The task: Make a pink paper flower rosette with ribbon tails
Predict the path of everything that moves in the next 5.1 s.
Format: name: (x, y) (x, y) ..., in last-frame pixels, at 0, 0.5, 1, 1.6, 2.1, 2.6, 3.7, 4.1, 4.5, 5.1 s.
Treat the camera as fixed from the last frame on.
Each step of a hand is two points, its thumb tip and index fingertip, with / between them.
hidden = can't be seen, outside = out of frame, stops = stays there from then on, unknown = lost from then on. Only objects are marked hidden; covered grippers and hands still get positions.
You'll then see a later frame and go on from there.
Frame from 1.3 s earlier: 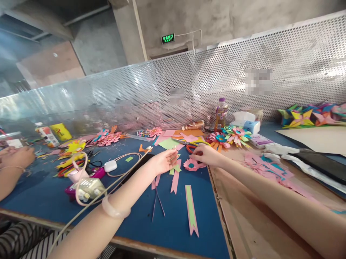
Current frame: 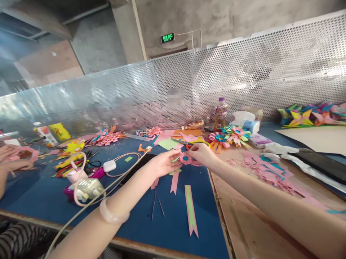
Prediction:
pink paper flower with blue center: (186, 158) (191, 161) (182, 165) stops
yellow hot glue gun: (67, 163) (67, 163) (67, 163) (67, 163) (67, 163) hidden (87, 120) (162, 126) (181, 129) (183, 136)
thin pink paper strip: (179, 149) (174, 149) (171, 147) (158, 139) hidden hidden hidden hidden hidden (155, 135)
left hand: (179, 151)/(179, 151) (173, 148)/(173, 148) (170, 146)/(169, 146) (159, 139)/(159, 139) (51, 135)/(52, 139) unknown
right hand: (188, 153)/(191, 155) (191, 153)/(195, 157) (192, 154)/(197, 160) (195, 153)/(199, 159) (197, 152)/(203, 158) (199, 149)/(205, 157) (195, 153)/(202, 161) (176, 141)/(173, 150) (173, 127)/(169, 134) (176, 143)/(174, 146)

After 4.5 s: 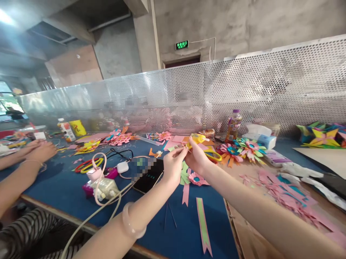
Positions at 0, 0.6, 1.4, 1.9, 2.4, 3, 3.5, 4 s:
yellow hot glue gun: (196, 140) (197, 146) (193, 152) (193, 152) (193, 153) stops
left hand: (189, 149)/(189, 148) (170, 143)/(169, 143) (169, 143)/(168, 145) stops
right hand: (188, 136)/(184, 143) (191, 154)/(189, 156) (188, 163)/(191, 167) (189, 164)/(192, 167) (189, 165)/(192, 168) (189, 166)/(192, 169) (189, 164)/(192, 168) (187, 166)/(189, 169)

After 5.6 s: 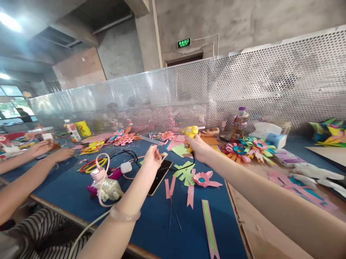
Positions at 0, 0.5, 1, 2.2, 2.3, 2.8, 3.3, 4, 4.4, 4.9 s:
yellow hot glue gun: (191, 132) (166, 141) (144, 149) (148, 146) stops
thin pink paper strip: hidden (150, 142) (147, 143) (219, 182) (221, 184) (221, 190) stops

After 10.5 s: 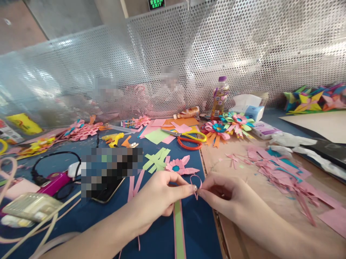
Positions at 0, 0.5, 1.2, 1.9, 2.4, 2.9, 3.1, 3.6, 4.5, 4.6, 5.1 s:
thin pink paper strip: (196, 187) (196, 187) (198, 188) (199, 191) (203, 192) (199, 192) (200, 193) (201, 193) (198, 191) (198, 191) (201, 192)
left hand: (196, 186)/(187, 193) (197, 186)/(188, 192) (198, 186)/(190, 193) (199, 188)/(196, 198) (201, 187)/(193, 188) (198, 187)/(195, 193) (197, 188)/(195, 194) (200, 186)/(194, 191) (201, 189)/(195, 188) (201, 189)/(195, 188) (201, 196)/(198, 197)
right hand: (197, 191)/(200, 199) (198, 192)/(200, 199) (206, 193)/(202, 194) (211, 196)/(204, 193) (205, 188)/(203, 193) (203, 190)/(201, 196) (204, 190)/(201, 196) (204, 189)/(203, 199) (203, 187)/(200, 198) (203, 188)/(199, 198) (203, 195)/(205, 191)

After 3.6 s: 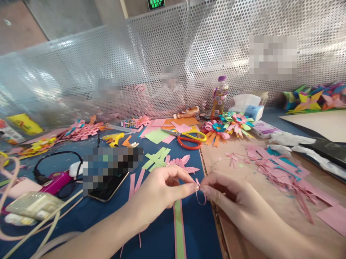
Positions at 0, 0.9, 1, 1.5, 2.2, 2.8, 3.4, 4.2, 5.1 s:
left hand: (199, 184)/(194, 189) (200, 187)/(194, 187) (200, 187)/(194, 187) (200, 194)/(197, 196) (200, 202)/(199, 202) stops
right hand: (204, 188)/(202, 198) (202, 186)/(199, 196) (202, 186)/(199, 196) (202, 193)/(205, 190) (202, 205)/(206, 197) (202, 205)/(206, 198) (203, 203)/(208, 197) (201, 203)/(207, 199) (202, 205)/(208, 200)

